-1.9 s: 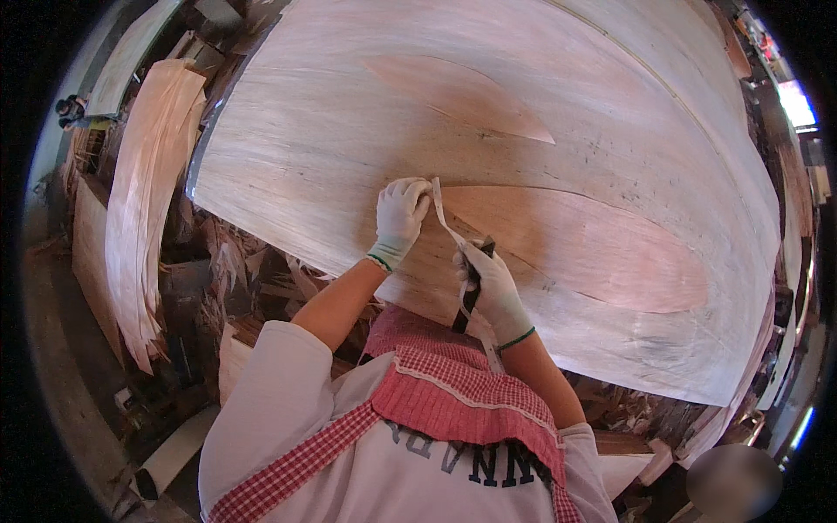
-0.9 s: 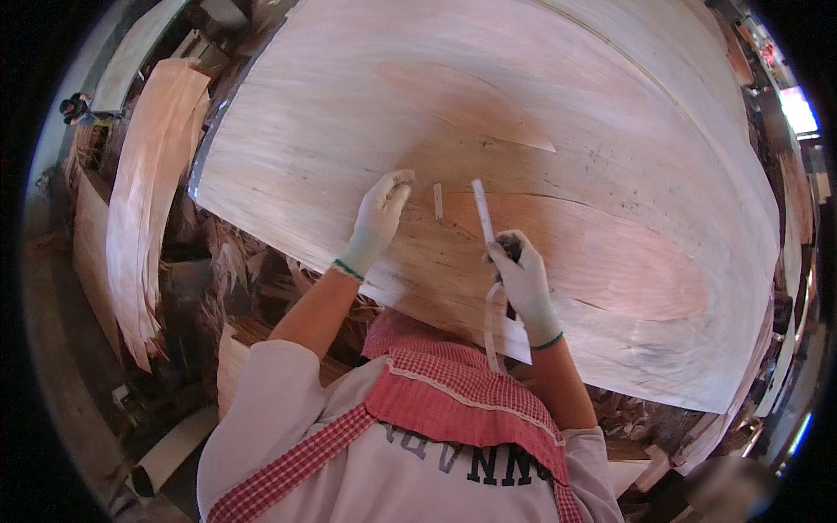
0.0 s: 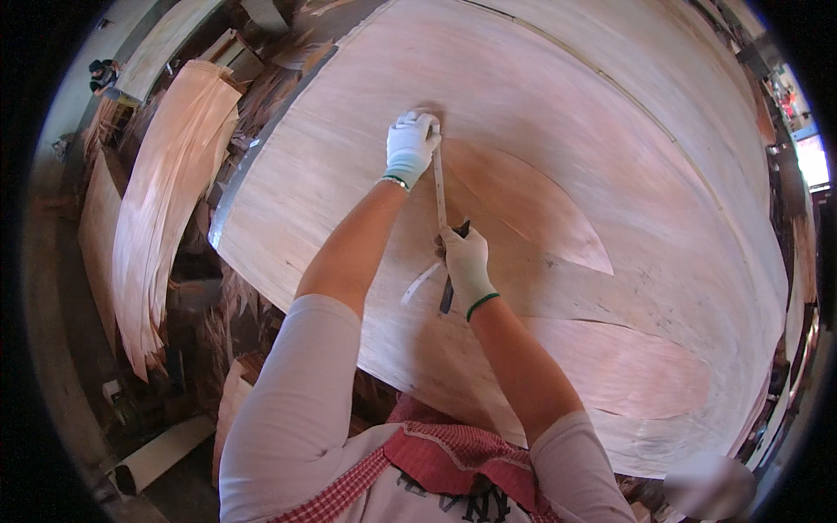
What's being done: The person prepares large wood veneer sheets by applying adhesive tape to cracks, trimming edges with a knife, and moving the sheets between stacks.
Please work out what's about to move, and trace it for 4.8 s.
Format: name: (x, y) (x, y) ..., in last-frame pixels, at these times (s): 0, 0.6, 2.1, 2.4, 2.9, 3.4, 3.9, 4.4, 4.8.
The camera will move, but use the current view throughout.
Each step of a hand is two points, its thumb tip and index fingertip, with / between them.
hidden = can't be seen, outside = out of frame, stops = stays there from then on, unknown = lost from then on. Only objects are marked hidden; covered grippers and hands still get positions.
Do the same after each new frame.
black-handled knife: (452, 271) (501, 326) (638, 344) (629, 397) (593, 451) (701, 359) (686, 413) (666, 452) (609, 443)
white adhesive tape strip: (441, 203) (504, 258) (629, 344) hidden hidden hidden hidden hidden hidden
left hand: (439, 132)/(434, 126) (520, 180)/(515, 152) (612, 340)/(629, 329) (615, 340)/(628, 333) (615, 422)/(630, 415) (687, 365)/(704, 358) (697, 380)/(707, 379) (706, 395)/(714, 388) (655, 513)/(664, 497)
right hand: (446, 227)/(444, 238) (504, 284)/(501, 291) (626, 340)/(624, 349) (629, 394)/(625, 392) (618, 426)/(611, 426) (698, 357)/(697, 361) (700, 391)/(694, 394) (682, 431)/(676, 432) (589, 448)/(586, 443)

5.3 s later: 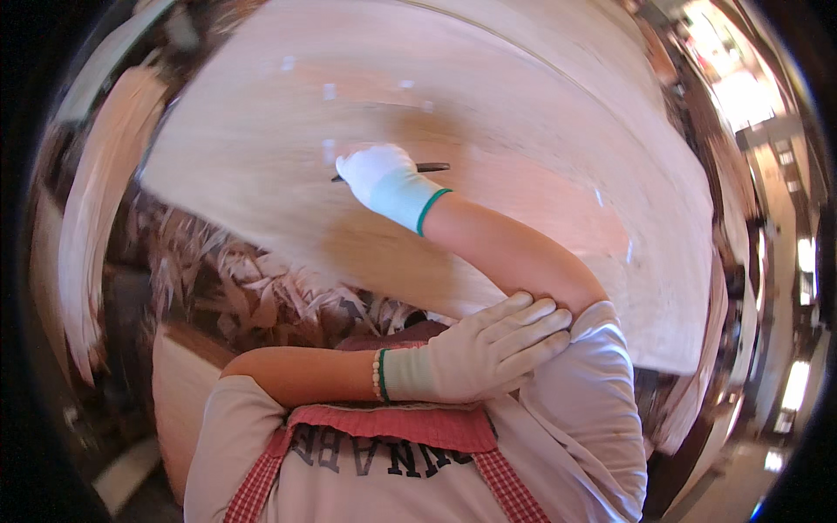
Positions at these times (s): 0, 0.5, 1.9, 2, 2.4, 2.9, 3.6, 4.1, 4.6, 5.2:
black-handled knife: (395, 170) (133, 283) hidden hidden hidden hidden (198, 149) (267, 32) outside (228, 84)
long bamboo pole: (549, 65) (549, 65) (549, 65) (549, 65) (549, 65) (549, 65) (549, 65) (549, 65) outside (286, 62)
left hand: (523, 370)/(562, 334) (242, 285)/(241, 283) (83, 120)/(88, 114) (102, 99)/(108, 94) (160, 44)/(168, 44) (263, 4)/(269, 5) outside outside outside (251, 10)/(248, 14)
right hand: (352, 177)/(354, 174) (133, 289)/(134, 283) (207, 122)/(214, 112) (206, 132)/(213, 119) (194, 133)/(201, 128) (195, 122)/(197, 127) (200, 145)/(201, 150) (264, 31)/(269, 34) outside (251, 74)/(250, 77)

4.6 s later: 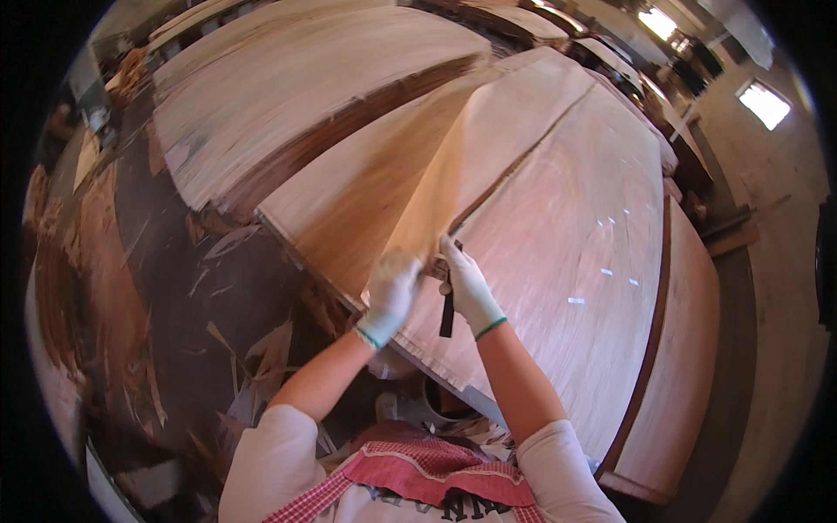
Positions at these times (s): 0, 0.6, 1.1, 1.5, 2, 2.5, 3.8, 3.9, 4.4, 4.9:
black-handled knife: (450, 293) (519, 389) (512, 356) (614, 448) (687, 476) (695, 491) hidden hidden hidden hidden
large veneer sheet with oval patches: (582, 235) (582, 235) (582, 235) (621, 287) (693, 330) (701, 372) (691, 418) (690, 421) (687, 425) (668, 430)
long bamboo pole: (504, 177) (551, 306) (516, 308) (607, 420) (677, 484) (684, 504) hidden hidden hidden hidden
plain pale veneer sheet: (464, 157) (543, 207) (447, 154) (447, 154) (447, 154) (447, 154) (447, 154) (447, 154) hidden hidden
left hand: (412, 274)/(411, 266) (427, 358)/(428, 365) (477, 402)/(462, 398) (586, 482)/(586, 457) (605, 448)/(605, 437) (621, 430)/(619, 425) (638, 453)/(637, 453) (638, 456)/(635, 454) (628, 464)/(627, 461) (607, 468)/(604, 470)
right hand: (442, 247)/(436, 260) (523, 357)/(519, 361) (510, 351)/(508, 351) (639, 418)/(631, 422) (704, 453)/(700, 456) (706, 473)/(703, 479) (697, 484)/(697, 485) (696, 485)/(696, 485) (692, 482)/(694, 482) (688, 485)/(689, 487)

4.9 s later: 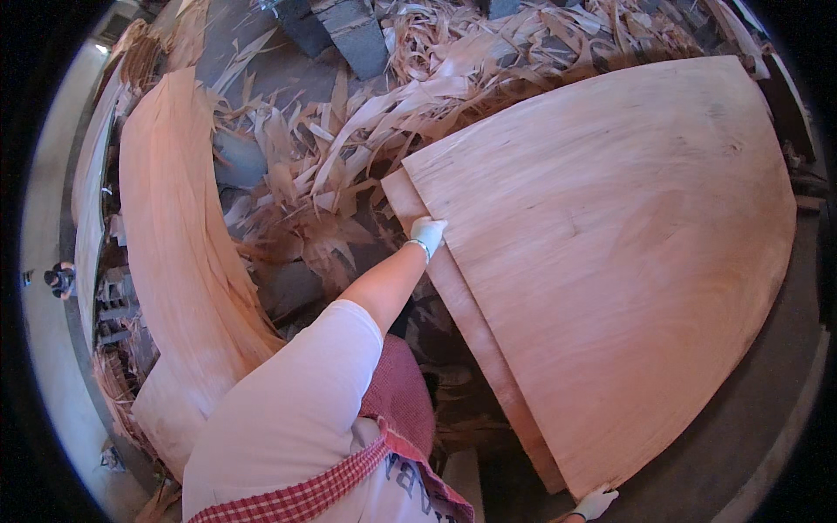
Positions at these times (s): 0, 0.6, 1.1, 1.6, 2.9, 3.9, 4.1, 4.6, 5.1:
black-handled knife: hidden hidden (586, 461) hidden (585, 445) (554, 435) (544, 431) outside (611, 332)
large veneer sheet with oval patches: (621, 229) (617, 263) (579, 295) (614, 288) (680, 219) stops
long bamboo pole: hidden (543, 507) (643, 422) (634, 436) (667, 390) (625, 342) (602, 280) (602, 251) (570, 163)
left hand: (453, 222)/(450, 227) (445, 220)/(436, 221) (442, 208)/(432, 212) (492, 341)/(498, 336) (510, 365)/(528, 353) (548, 387)/(544, 379) (520, 335)/(511, 334) (504, 309)/(495, 302) (470, 222)/(460, 209)
right hand: (603, 491)/(603, 500) (598, 473)/(602, 477) (584, 455)/(586, 462) (542, 466)/(547, 472) (592, 436)/(580, 442) (534, 411)/(531, 410) (540, 428)/(540, 417) unknown

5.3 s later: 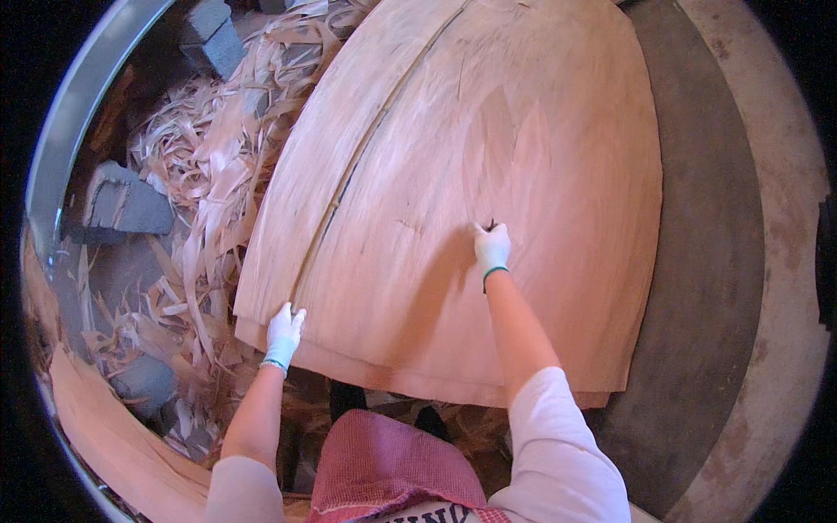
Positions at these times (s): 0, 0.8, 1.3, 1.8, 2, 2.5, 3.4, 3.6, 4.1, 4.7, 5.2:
black-handled knife: (492, 228) hidden hidden (373, 362) (254, 331) (218, 358) (177, 392) (175, 392) (149, 395) (158, 349) (57, 243)
long bamboo pole: (348, 177) (358, 100) (429, 271) (304, 429) (186, 387) (113, 313) (171, 352) (167, 354) (139, 323) (131, 361) hidden
leaf-shaped veneer offcut: (528, 167) (484, 397) (458, 434) hidden hidden hidden hidden hidden hidden hidden hidden
left hand: (305, 309)/(293, 306) (278, 324)/(269, 315) (279, 469)/(269, 460) (186, 520)/(178, 513) (127, 485)/(121, 481) (125, 477)/(127, 480) (113, 465)/(112, 463) (115, 464)/(114, 460) (127, 469)/(127, 466) (124, 461)/(125, 458) unknown
right hand: (476, 227)/(490, 229) (496, 457)/(506, 458) (454, 438)/(461, 432) (379, 303)/(361, 311) (282, 279)/(269, 291) (105, 351)/(114, 350) (161, 349)/(163, 352) (151, 349)/(153, 353) (123, 354)/(130, 355) (145, 324)/(149, 327) (48, 216)/(52, 214)

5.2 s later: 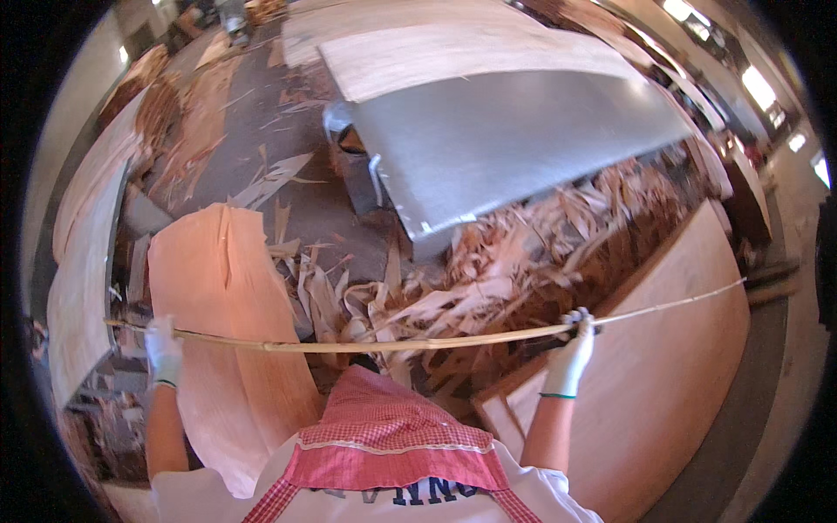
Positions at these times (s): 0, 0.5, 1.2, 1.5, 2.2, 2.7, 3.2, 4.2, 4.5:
black-handled knife: (570, 324) (398, 157) (356, 101) (355, 82) (332, 65) (372, 99) (394, 78) (376, 79) (375, 54)
long bamboo pole: (432, 344) (325, 163) (344, 35) (371, 32) (341, 62) (326, 76) (326, 76) hidden hidden
plain pale veneer sheet: (484, 55) (484, 55) (413, 55) (403, 49) stops
left hand: (177, 339)/(171, 324) (178, 271)/(178, 266) (250, 103)/(241, 109) (292, 82)/(285, 87) (301, 85)/(297, 88) outside (379, 18)/(396, 26) (361, 20)/(375, 29) (327, 77)/(340, 74)
right hand: (587, 314)/(579, 308) (410, 121)/(407, 122) (351, 96)/(354, 102) (351, 79)/(356, 82) (328, 64)/(332, 69) (376, 86)/(382, 91) (411, 71)/(413, 68) (391, 73)/(397, 70) (386, 42)/(396, 47)

